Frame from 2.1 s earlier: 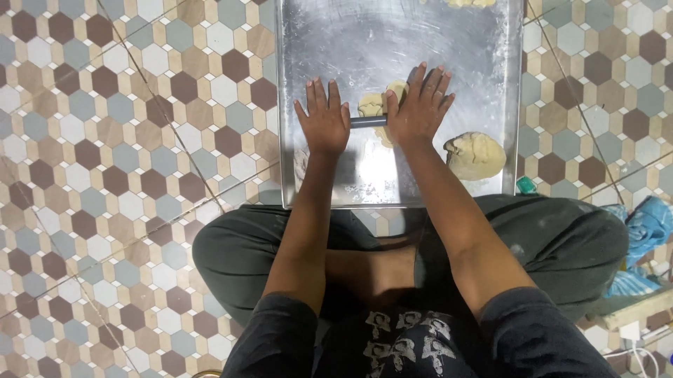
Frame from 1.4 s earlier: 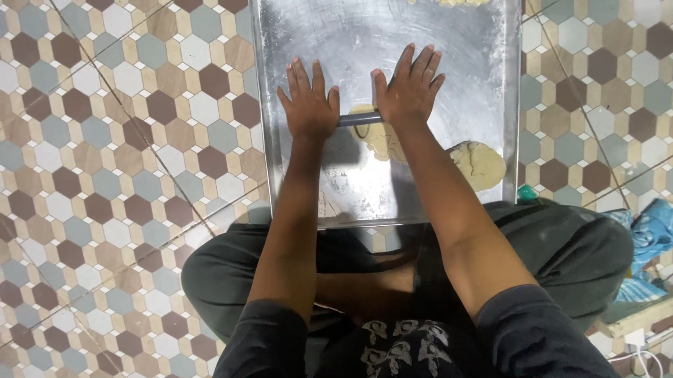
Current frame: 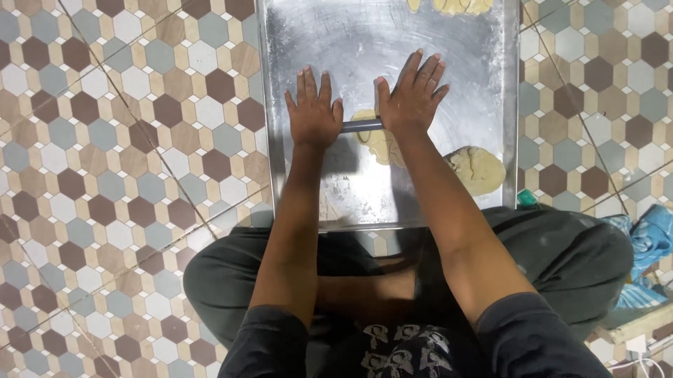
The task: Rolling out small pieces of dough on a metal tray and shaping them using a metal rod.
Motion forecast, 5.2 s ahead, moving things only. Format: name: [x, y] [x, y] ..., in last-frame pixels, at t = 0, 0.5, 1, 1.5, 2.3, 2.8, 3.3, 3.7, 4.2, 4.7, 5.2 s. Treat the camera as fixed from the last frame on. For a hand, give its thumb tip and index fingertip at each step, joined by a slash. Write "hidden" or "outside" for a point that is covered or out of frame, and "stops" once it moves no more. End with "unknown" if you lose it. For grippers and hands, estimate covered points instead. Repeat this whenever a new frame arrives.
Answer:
gray metal rod: [364, 125] [362, 138] [361, 143] [359, 127] [361, 143] [357, 124] [359, 138] [358, 134] stops
left hand: [339, 100]/[323, 73] [336, 115]/[323, 90] [335, 127]/[320, 107] [330, 99]/[315, 71] [333, 126]/[318, 105] [330, 93]/[310, 68] [334, 122]/[316, 101] [331, 113]/[314, 92] [331, 107]/[313, 83] [328, 103]/[307, 80] [330, 108]/[311, 84]
right hand: [382, 79]/[423, 54] [380, 97]/[422, 71] [380, 108]/[420, 84] [379, 77]/[419, 53] [381, 110]/[418, 83] [377, 74]/[415, 50] [380, 104]/[418, 78] [379, 96]/[417, 70] [377, 90]/[416, 63] stops

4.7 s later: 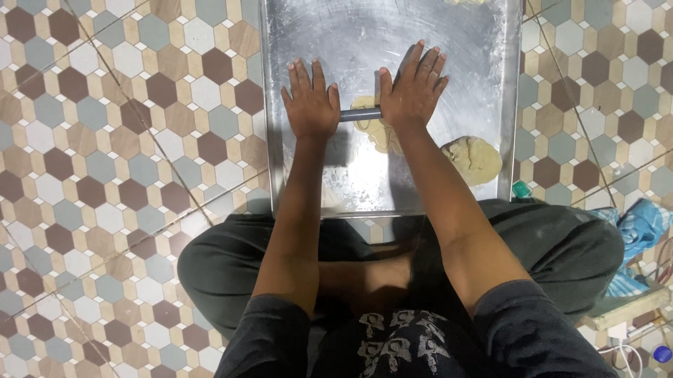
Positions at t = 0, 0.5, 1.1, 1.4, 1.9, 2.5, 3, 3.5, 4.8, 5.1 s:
gray metal rod: [363, 113] [362, 116] [365, 127] [365, 113] [365, 114] [373, 126] [276, 92] [214, 103] [225, 93] [227, 92]
left hand: [333, 86]/[314, 61] [335, 91]/[318, 65] [338, 109]/[323, 88] [337, 89]/[319, 64] [339, 93]/[323, 68] [357, 138]/[345, 112] [284, 147]/[268, 127] [252, 150]/[253, 148] [258, 148]/[268, 144] [259, 145]/[270, 142]
right hand: [385, 69]/[424, 45] [383, 72]/[423, 46] [387, 94]/[424, 70] [386, 69]/[424, 43] [383, 72]/[421, 43] [389, 95]/[424, 62] [450, 130]/[468, 109] [380, 106]/[377, 99] [378, 104]/[382, 103] [382, 102]/[384, 100]

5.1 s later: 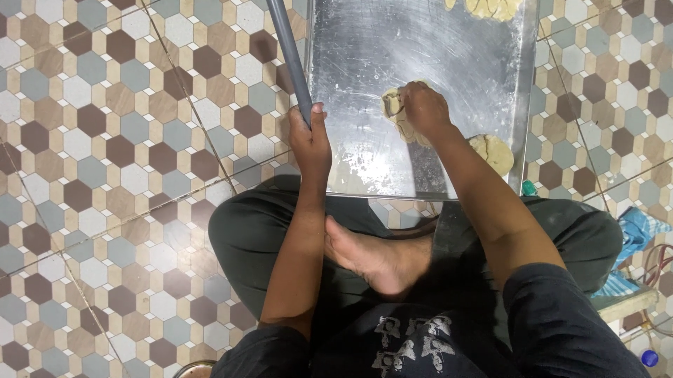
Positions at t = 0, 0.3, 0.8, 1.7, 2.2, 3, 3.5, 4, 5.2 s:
small metal cookie cutter: [393, 103] [395, 103] [458, 101] [460, 106] [464, 109] [445, 108] [416, 104] stops
small cut-out dough shape: [394, 103] [396, 103] [459, 101] [460, 103] [464, 105] stops
right hand: [406, 95]/[407, 95] [410, 94]/[409, 96] [475, 94]/[474, 98] [452, 111]/[461, 104] [457, 113]/[466, 106] [435, 114]/[445, 98] [409, 113]/[414, 95] [420, 109]/[421, 96] [417, 112]/[412, 113]

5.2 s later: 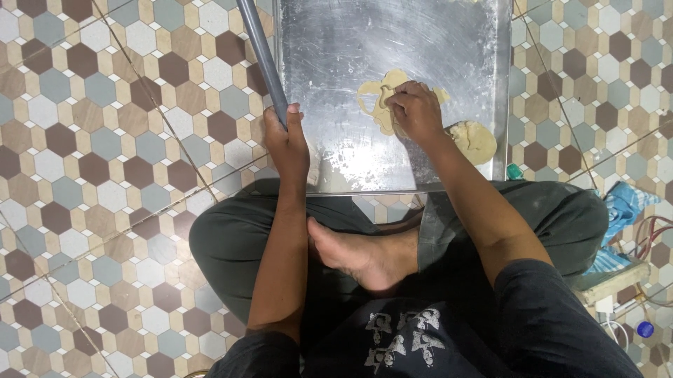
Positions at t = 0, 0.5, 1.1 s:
right hand: [394, 102]/[389, 103] [390, 104]/[387, 105] [410, 110]/[396, 96]

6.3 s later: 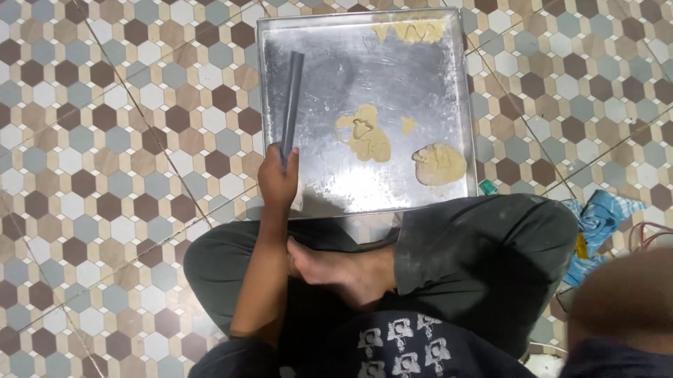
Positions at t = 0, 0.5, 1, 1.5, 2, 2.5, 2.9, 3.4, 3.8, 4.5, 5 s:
gray metal rod: [291, 111] [355, 144] [354, 139] [352, 140] [351, 142] [351, 139] [352, 140] [353, 139] [354, 142] stops
left hand: [294, 150]/[287, 153] [336, 155]/[332, 145] [330, 133]/[331, 121] [330, 137]/[329, 125] [329, 138]/[324, 123] [332, 127]/[325, 108] [329, 112]/[316, 99] [333, 115]/[323, 101] [338, 120]/[326, 103] [344, 122]/[335, 107] [347, 121]/[340, 104]
right hand: [668, 240]/outside [381, 157]/[383, 125] [370, 149]/[373, 137] [364, 150]/[372, 142] [364, 154]/[373, 145] [360, 153]/[371, 128] [361, 153]/[372, 130] [360, 154]/[373, 127] [358, 156]/[372, 127] [358, 155]/[372, 126] [368, 146]/[380, 120]

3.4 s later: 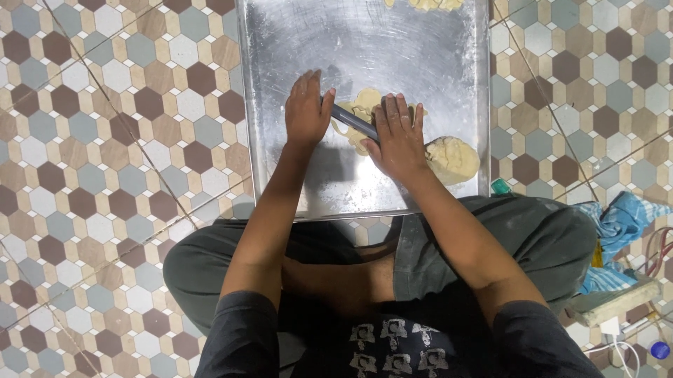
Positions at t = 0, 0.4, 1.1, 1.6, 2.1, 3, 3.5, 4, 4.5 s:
left hand: [331, 92]/[318, 73] [337, 95]/[323, 72] [345, 97]/[334, 78] [348, 97]/[340, 74] [353, 94]/[346, 70] [360, 93]/[350, 65] [359, 103]/[347, 78] [360, 101]/[348, 75] [358, 86]/[352, 56]
right hand: [363, 141]/[380, 107] [361, 143]/[379, 107] [361, 142]/[378, 106] [373, 130]/[388, 98] [382, 112]/[401, 80] [380, 106]/[402, 76] [384, 113]/[407, 86] [387, 111]/[409, 85] [389, 92]/[416, 63]

